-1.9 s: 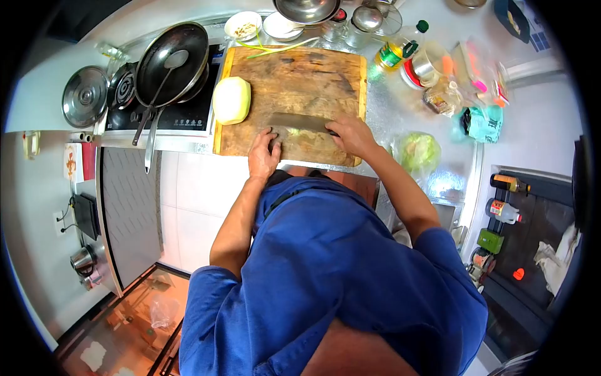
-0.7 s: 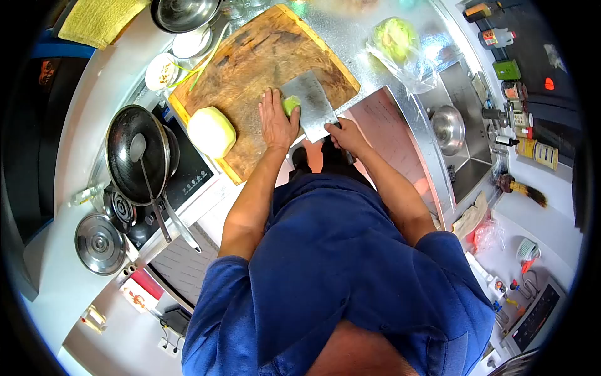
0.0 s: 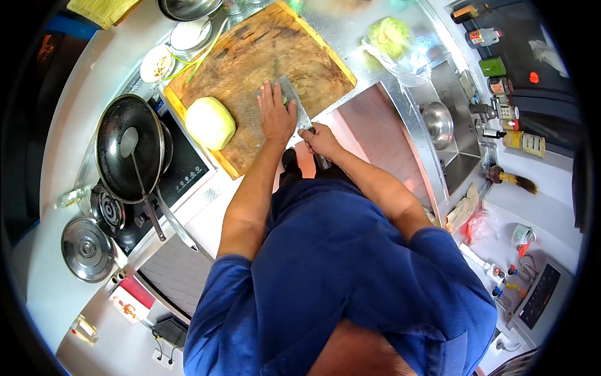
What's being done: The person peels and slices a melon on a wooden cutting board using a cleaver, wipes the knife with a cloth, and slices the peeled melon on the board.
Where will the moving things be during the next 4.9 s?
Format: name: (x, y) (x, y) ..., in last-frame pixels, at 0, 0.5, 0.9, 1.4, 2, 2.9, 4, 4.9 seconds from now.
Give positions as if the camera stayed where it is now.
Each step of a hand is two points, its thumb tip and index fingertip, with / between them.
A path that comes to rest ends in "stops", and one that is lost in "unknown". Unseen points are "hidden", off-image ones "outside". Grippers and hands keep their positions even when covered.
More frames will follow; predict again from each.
steel cleaver: (296, 108) (321, 125) (404, 196) (422, 266) (427, 285) (427, 288) (465, 285) (465, 306)
dark grey cloth: hidden hidden (456, 293) (456, 293) (456, 293) (456, 293) (468, 301) (460, 290)
left hand: (293, 100)/(275, 83) (320, 108)/(307, 89) (408, 176)/(409, 157) (429, 257)/(436, 249) (437, 249)/(440, 248) (443, 261)/(445, 259) (467, 283)/(463, 293) (469, 284)/(463, 295)
right hand: (298, 132)/(303, 138) (320, 147)/(322, 152) (394, 208)/(394, 211) (414, 271)/(410, 273) (417, 294)/(414, 295) (416, 297)/(414, 298) (445, 298)/(459, 297) (452, 312)/(451, 311)

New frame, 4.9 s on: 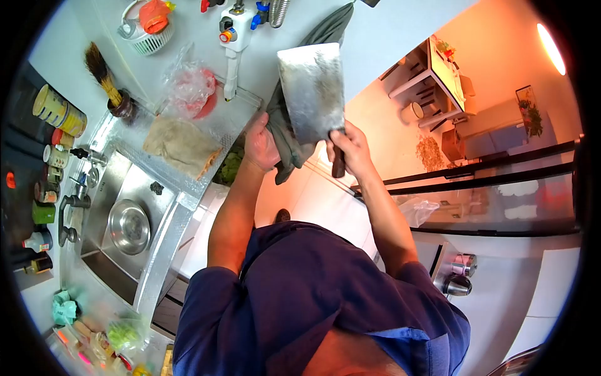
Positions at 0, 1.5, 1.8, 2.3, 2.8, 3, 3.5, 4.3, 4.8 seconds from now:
steel cleaver: (313, 94) (282, 171) (232, 213) (219, 291) (200, 333) (192, 348) outside outside outside
dark grey cloth: (285, 118) (295, 88) (295, 88) (295, 88) (295, 88) hidden hidden hidden hidden
left hand: (265, 111)/(293, 102) (194, 202)/(200, 195) (212, 297)/(212, 295) outside/(270, 371) outside outside outside outside outside
right hand: (331, 133)/(328, 133) (314, 188)/(315, 185) (261, 204)/(258, 198) (234, 274)/(229, 269) (213, 326)/(211, 321) (200, 342)/(195, 336) (180, 370)/(176, 369) outside outside

